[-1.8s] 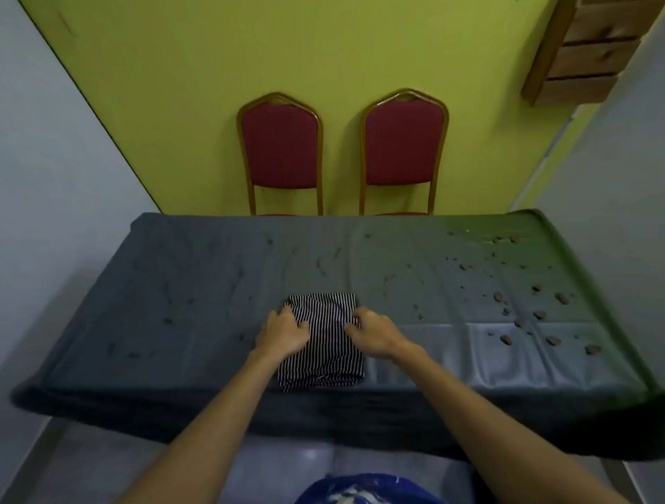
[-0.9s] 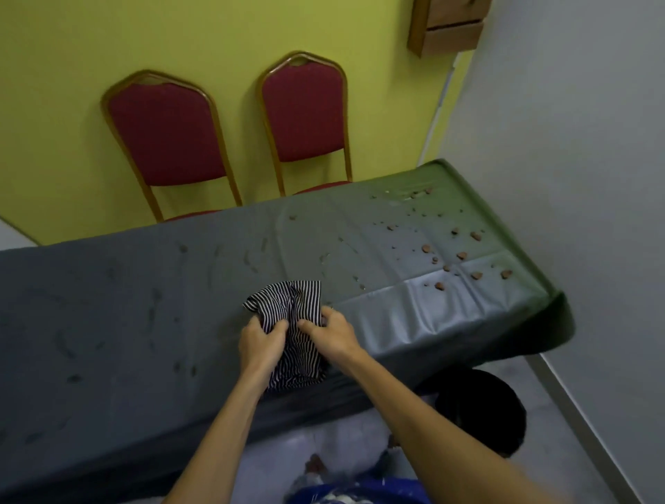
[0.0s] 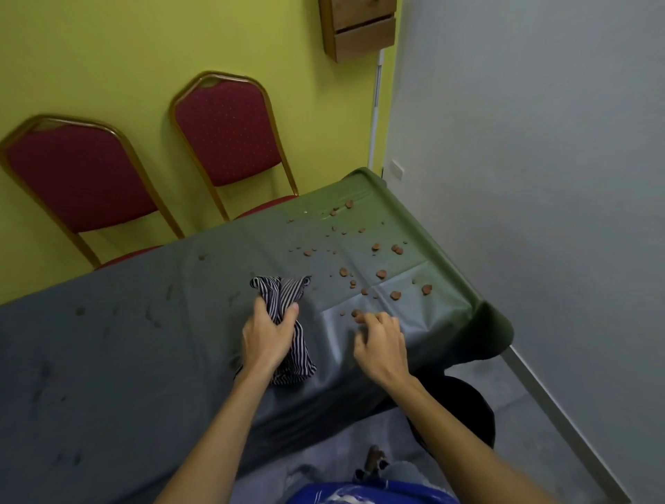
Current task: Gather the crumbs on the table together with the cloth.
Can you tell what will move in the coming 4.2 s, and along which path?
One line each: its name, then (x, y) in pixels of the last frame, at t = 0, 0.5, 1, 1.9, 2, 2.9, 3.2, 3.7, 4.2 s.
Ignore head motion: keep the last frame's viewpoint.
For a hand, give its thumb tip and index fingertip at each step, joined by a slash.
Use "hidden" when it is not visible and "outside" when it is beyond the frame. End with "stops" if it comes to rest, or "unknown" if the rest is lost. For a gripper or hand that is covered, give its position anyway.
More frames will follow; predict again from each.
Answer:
black and white striped cloth: (284, 328) (297, 315) (278, 266) (309, 282) (306, 272) (275, 223) (303, 246) (290, 221) (315, 225)
left hand: (293, 303)/(259, 296) (319, 300)/(301, 280) (277, 245)/(263, 225) (318, 271)/(324, 251) (309, 256)/(311, 236) (282, 212)/(278, 194) (313, 236)/(313, 215) (301, 216)/(300, 194) (324, 215)/(327, 196)
right hand: (360, 331)/(357, 317) (377, 343)/(391, 318) (366, 326)/(384, 306) (364, 325)/(382, 302) (364, 325)/(383, 303) (366, 326)/(383, 305) (367, 328)/(383, 307) stops

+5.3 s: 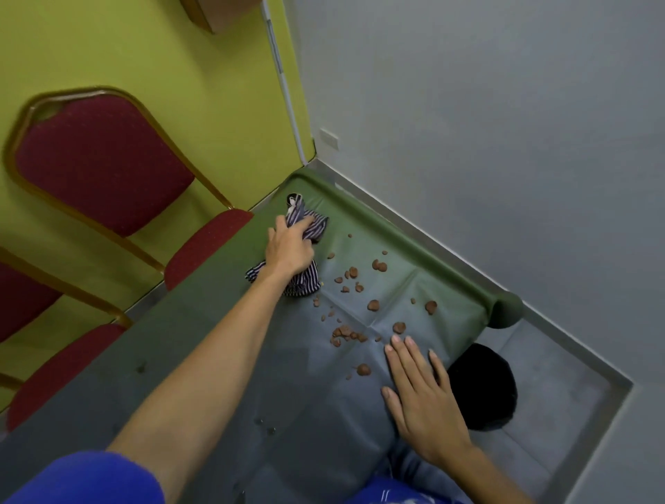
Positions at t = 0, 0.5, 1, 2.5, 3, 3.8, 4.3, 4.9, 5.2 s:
black and white striped cloth: (294, 249) (312, 237) (351, 286) (360, 291) (348, 303) (317, 331) (297, 359) (272, 413) (332, 407)
brown crumbs: (362, 304) (364, 310) (379, 318) (367, 341) (365, 340) (361, 346) (360, 345) (363, 349) (368, 347)
left hand: (304, 240)/(308, 214) (322, 229)/(328, 202) (363, 279)/(385, 258) (358, 291)/(397, 294) (351, 308)/(387, 308) (327, 325)/(351, 305) (309, 347)/(322, 316) (276, 393)/(273, 359) (335, 386)/(325, 348)
right hand: (388, 388)/(395, 348) (386, 389)/(393, 348) (389, 388)/(395, 348) (393, 423)/(404, 378) (393, 424)/(404, 378) (392, 425)/(403, 379) (394, 423)/(403, 380) (385, 460)/(380, 412) (405, 465)/(386, 414)

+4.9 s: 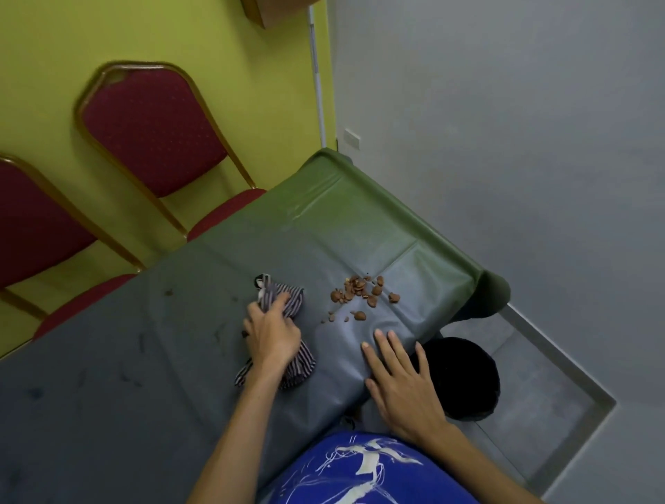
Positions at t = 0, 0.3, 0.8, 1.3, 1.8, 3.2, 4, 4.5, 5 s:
black and white striped cloth: (277, 335) (329, 333) (325, 359) (338, 354) (348, 352) (295, 304) (283, 280) (277, 284) (273, 288)
left hand: (283, 317)/(283, 292) (333, 315)/(328, 286) (330, 338)/(314, 314) (337, 333)/(316, 314) (343, 330)/(320, 312) (309, 277)/(300, 263) (303, 263)/(302, 244) (296, 280)/(296, 255) (372, 325)/(381, 302)
right hand: (369, 383)/(369, 347) (386, 391)/(374, 349) (402, 396)/(379, 347) (410, 396)/(383, 348) (409, 391)/(384, 349) (404, 412)/(385, 349) (387, 400)/(381, 342) (381, 395)/(380, 340) (390, 374)/(386, 335)

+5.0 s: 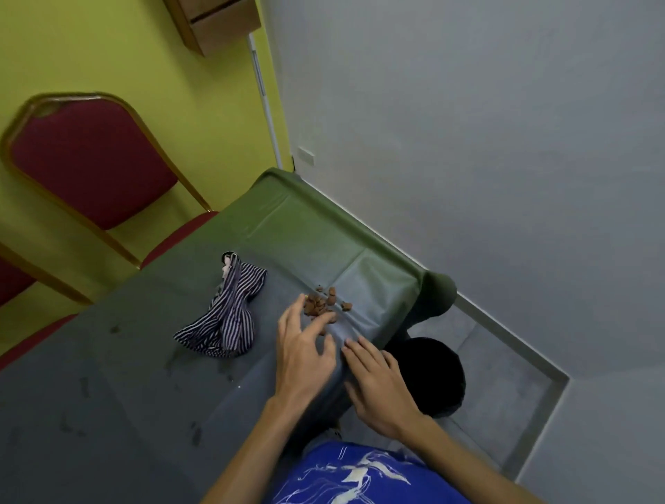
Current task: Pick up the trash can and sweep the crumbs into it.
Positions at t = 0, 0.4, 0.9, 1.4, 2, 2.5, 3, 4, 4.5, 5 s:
round trash can with black liner: (428, 376) (428, 376) (428, 376) (428, 376) (428, 376) (431, 379) (470, 402) (442, 422) (431, 421) (430, 421)
left hand: (327, 338)/(334, 315) (412, 369)/(416, 344) (455, 400)/(451, 368) (429, 389)/(430, 367) (414, 369)/(412, 347) (394, 373)/(410, 352) (408, 389)/(430, 359) (359, 440)/(360, 382) (357, 450)/(354, 392) (356, 441)/(350, 382)
right hand: (348, 384)/(344, 346) (427, 371)/(431, 341) (492, 406)/(493, 385) (482, 405)/(486, 390) (457, 387)/(468, 378) (456, 402)/(462, 373) (516, 437)/(518, 393) (485, 427)/(489, 386) (489, 447)/(481, 387) (484, 449)/(482, 381)

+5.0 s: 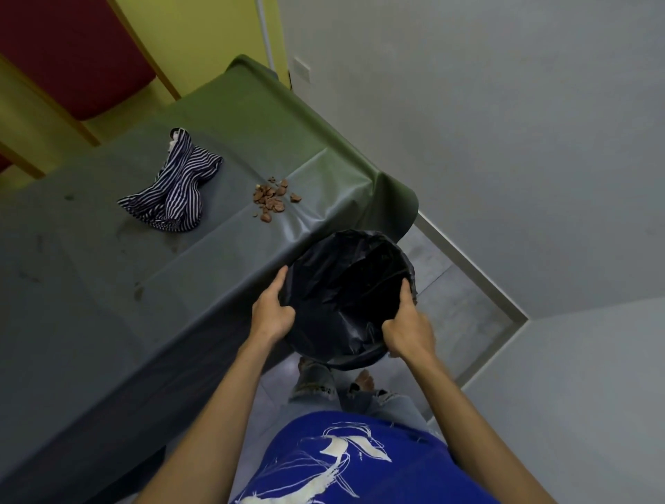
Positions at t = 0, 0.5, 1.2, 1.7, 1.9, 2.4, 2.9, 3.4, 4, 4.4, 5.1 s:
black and white striped cloth: (177, 186) (177, 186) (170, 180) (199, 175) (233, 170) (254, 186) (309, 262) (253, 214) (250, 204) (280, 263) (254, 254)
round trash can with black liner: (348, 299) (343, 302) (334, 294) (329, 292) (329, 290) (327, 288) (335, 291) (332, 294) stops
brown crumbs: (272, 197) (272, 197) (272, 197) (272, 197) (272, 197) (278, 205) (324, 286) (357, 327) stops
left hand: (281, 312)/(284, 265) (276, 291)/(288, 254) (194, 178)/(195, 148) (207, 168)/(205, 142) (243, 161)/(246, 140) (263, 181)/(273, 161) (318, 260)/(336, 238) (266, 211)/(271, 187) (261, 202)/(265, 176) (293, 265)/(305, 240) (267, 253)/(278, 235)
right hand: (394, 329)/(407, 273) (395, 325)/(406, 274) (396, 317)/(406, 269) (395, 320)/(403, 277) (395, 322)/(406, 277) (393, 322)/(403, 277) (396, 317)/(406, 273) (397, 320)/(407, 276) (396, 321)/(406, 277) (399, 316)/(407, 272) (398, 322)/(407, 279)

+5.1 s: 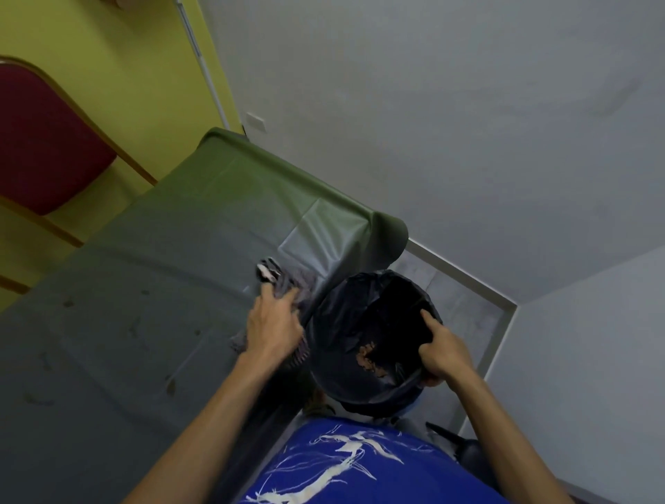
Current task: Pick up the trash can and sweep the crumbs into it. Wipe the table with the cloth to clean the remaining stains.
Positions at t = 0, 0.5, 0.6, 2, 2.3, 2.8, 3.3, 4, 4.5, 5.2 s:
black and white striped cloth: (276, 315) (259, 271) (255, 277) stops
round trash can with black liner: (375, 342) (372, 341) (372, 342) (397, 333) (412, 332) (432, 331) (416, 329) (392, 318) (395, 309) (419, 307)
left hand: (295, 312)/(299, 292) (272, 261)/(265, 239) (269, 268)/(261, 246) (338, 307)/(340, 283) (355, 315)/(361, 288) (376, 323)/(383, 290) (372, 325)/(375, 298) (362, 321)/(362, 299) (367, 319)/(368, 293) (393, 322)/(392, 283)
right hand: (432, 347)/(426, 304) (430, 345)/(424, 303) (430, 347)/(423, 306) (456, 356)/(448, 311) (471, 364)/(467, 319) (479, 349)/(484, 316) (449, 360)/(456, 326) (418, 336)/(422, 315) (415, 332)/(425, 313) (422, 324)/(434, 291)

